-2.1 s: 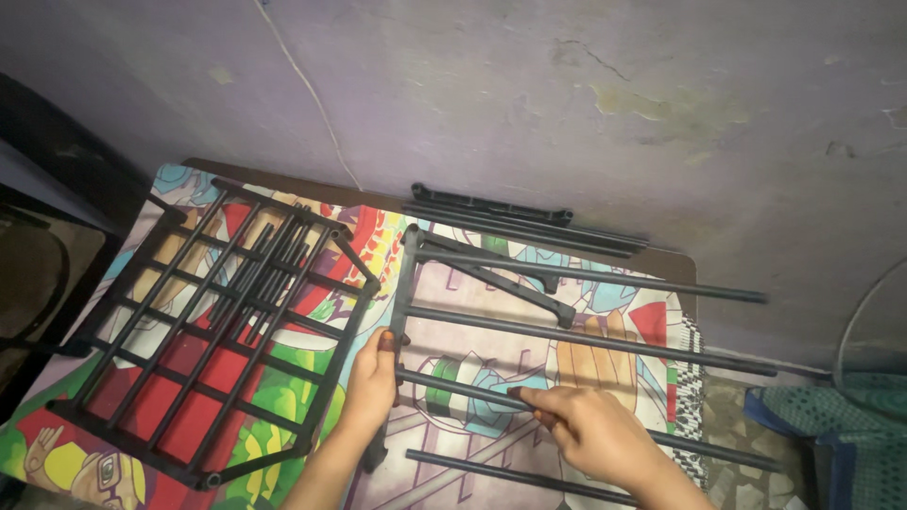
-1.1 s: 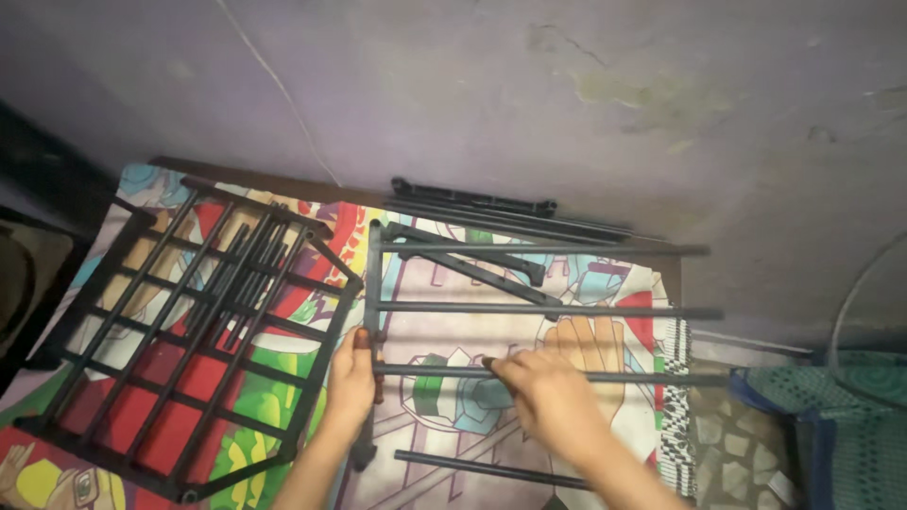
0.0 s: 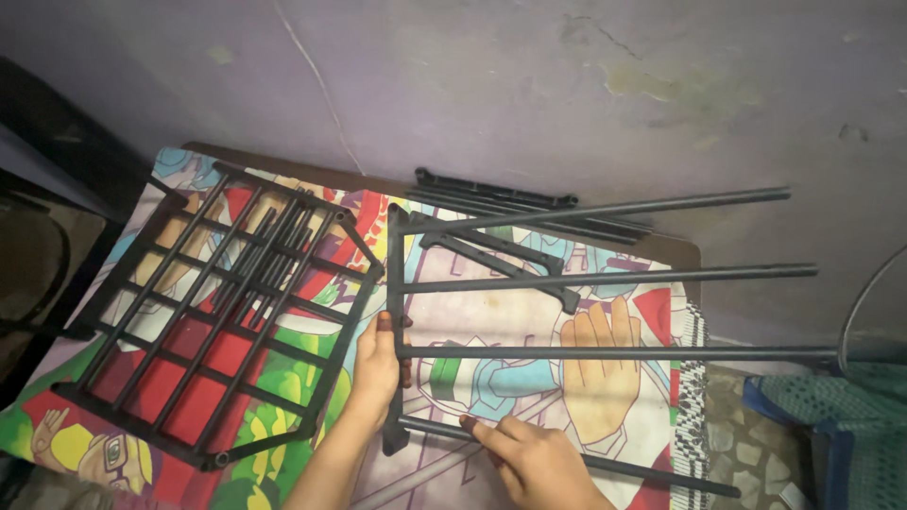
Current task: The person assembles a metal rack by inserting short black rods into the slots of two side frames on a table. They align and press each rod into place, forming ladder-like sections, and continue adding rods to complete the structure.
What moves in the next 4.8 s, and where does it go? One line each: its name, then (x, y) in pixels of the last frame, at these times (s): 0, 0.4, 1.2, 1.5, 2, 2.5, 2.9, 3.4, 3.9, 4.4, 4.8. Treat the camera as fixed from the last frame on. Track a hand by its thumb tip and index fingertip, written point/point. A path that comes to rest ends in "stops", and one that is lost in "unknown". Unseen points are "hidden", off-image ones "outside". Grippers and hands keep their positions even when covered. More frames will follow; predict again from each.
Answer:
black side frame with attached rods: (546, 282) (538, 295) (494, 395) (491, 399) (493, 402) (501, 388) (507, 402) (523, 401) stops
black rod: (616, 353) (602, 366) (508, 452) (496, 456) (498, 458) (500, 444) (506, 460) (523, 458) stops
black rod: (567, 456) (602, 451) hidden hidden hidden hidden hidden hidden hidden hidden hidden
black plastic side frame: (499, 265) (499, 265) (499, 265) (484, 257) (590, 283) (724, 389) (701, 408) (707, 415) (698, 431) (705, 445) (712, 448)
left hand: (381, 311)/(408, 327) (391, 314)/(413, 327) (364, 397)/(371, 404) (362, 407)/(356, 400) (429, 406)/(419, 359) (577, 390)/(581, 356) (606, 368)/(614, 349) (622, 364)/(628, 346) (634, 361)/(637, 348) (641, 368)/(641, 355) (638, 368)/(639, 360)
right hand: (505, 466)/(473, 425) (508, 453)/(472, 422) (536, 331)/(524, 313) (535, 301)/(546, 277) (624, 352)/(625, 343) (689, 431)/(703, 416) (676, 437)/(679, 410) (677, 399)/(671, 377) (685, 401)/(674, 377) (691, 413)/(690, 380) (686, 416)/(692, 381)

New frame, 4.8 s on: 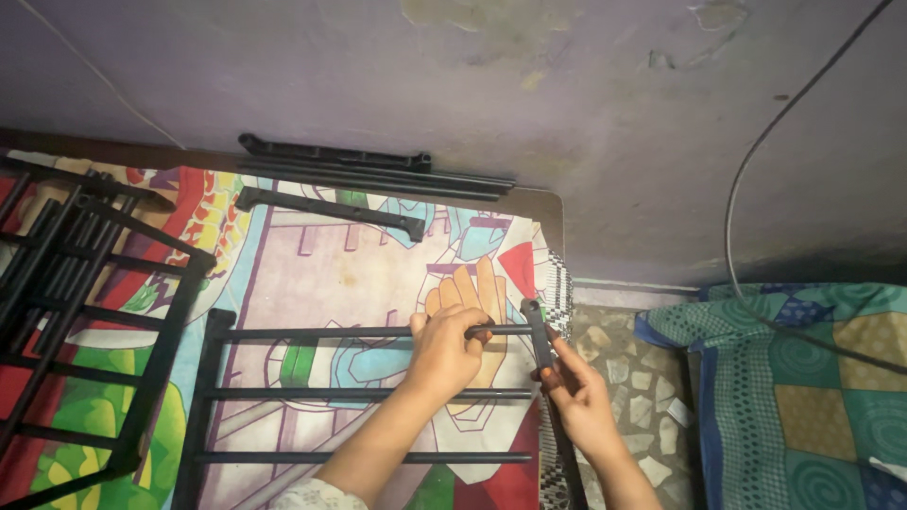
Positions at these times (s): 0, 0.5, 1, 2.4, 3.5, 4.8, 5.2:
black side frame with attached rods: (361, 395) (364, 397) (358, 393) (368, 392) (360, 374) stops
black rod: (364, 458) (363, 459) (357, 451) (372, 452) (365, 430) (365, 439) (365, 440)
black rod: hidden hidden outside outside (371, 493) (367, 502) (367, 500)
black plastic side frame: (557, 405) (567, 411) (546, 409) (537, 391) (529, 374) stops
left hand: (485, 337)/(486, 328) (485, 344)/(489, 337) (484, 340)/(489, 332) (473, 390)/(490, 369) (483, 367)/(487, 356) stops
right hand: (544, 375)/(551, 339) (551, 383)/(552, 341) (542, 386)/(550, 341) (520, 380)/(534, 350) (535, 370)/(530, 347) (531, 361)/(525, 340) (533, 360)/(524, 342)

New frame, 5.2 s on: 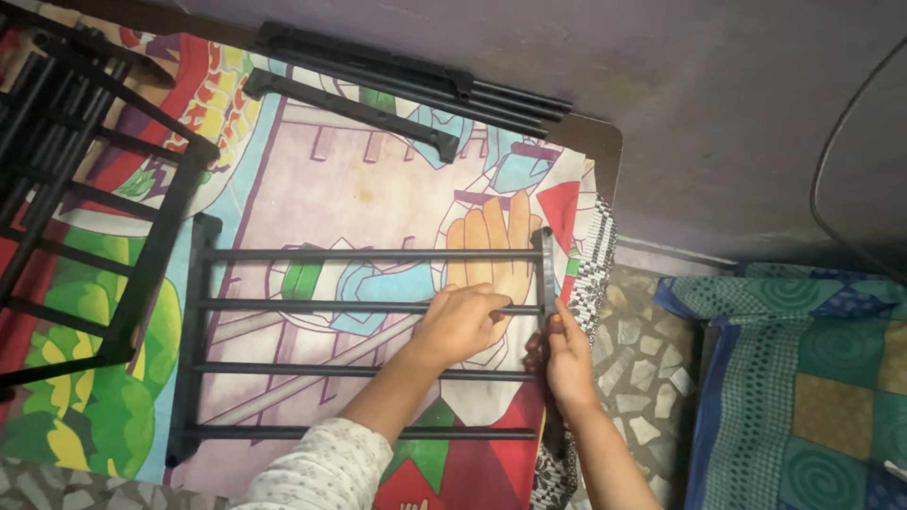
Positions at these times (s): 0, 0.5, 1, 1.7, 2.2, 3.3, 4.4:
left hand: (504, 320)/(507, 312) (500, 318)/(509, 310) (503, 317)/(511, 310) (500, 314)/(514, 310) (500, 318)/(512, 309) (516, 375)/(515, 359) (505, 374)/(518, 367)
right hand: (555, 315)/(547, 294) (555, 315)/(546, 293) (551, 313)/(550, 290) (553, 312)/(549, 290) (551, 313)/(548, 293) (551, 312)/(542, 290) (559, 339)/(538, 321)

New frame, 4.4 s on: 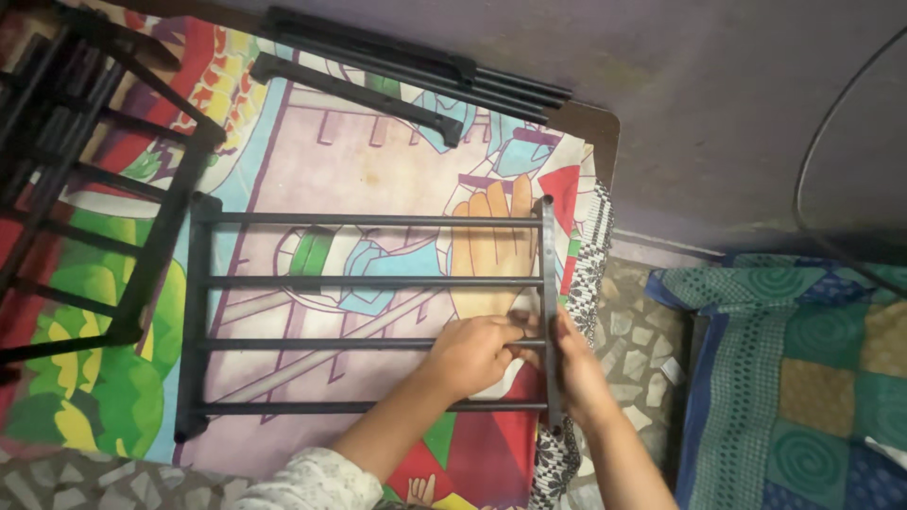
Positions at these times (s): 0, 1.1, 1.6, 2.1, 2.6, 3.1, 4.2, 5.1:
black side frame with attached rods: (371, 282) (363, 277) (366, 276) (364, 280) (400, 290) (401, 280) (411, 292) (353, 291)
black rod: (371, 344) (361, 335) (363, 335) (358, 340) (393, 343) (388, 334) (397, 350) (351, 350)
black rod: (368, 408) (360, 394) (358, 397) (347, 402) hidden hidden (412, 404) (361, 406)
black plastic side frame: (550, 312) (534, 310) (531, 306) (525, 315) (544, 297) (537, 285) (559, 334) (528, 326)
left hand: (507, 351)/(520, 345) (490, 405)/(489, 401) (450, 372)/(454, 357) (195, 240)/(167, 226) (256, 219)/(266, 212) (245, 216)/(263, 212) (296, 224)/(270, 182) (448, 243)/(462, 233)
right hand: (559, 318)/(538, 302) (545, 321)/(517, 315) (527, 326)/(530, 307) (381, 249)/(392, 203) (298, 217)/(289, 199) (290, 214)/(287, 199) (562, 286)/(590, 271) (518, 270)/(535, 252)

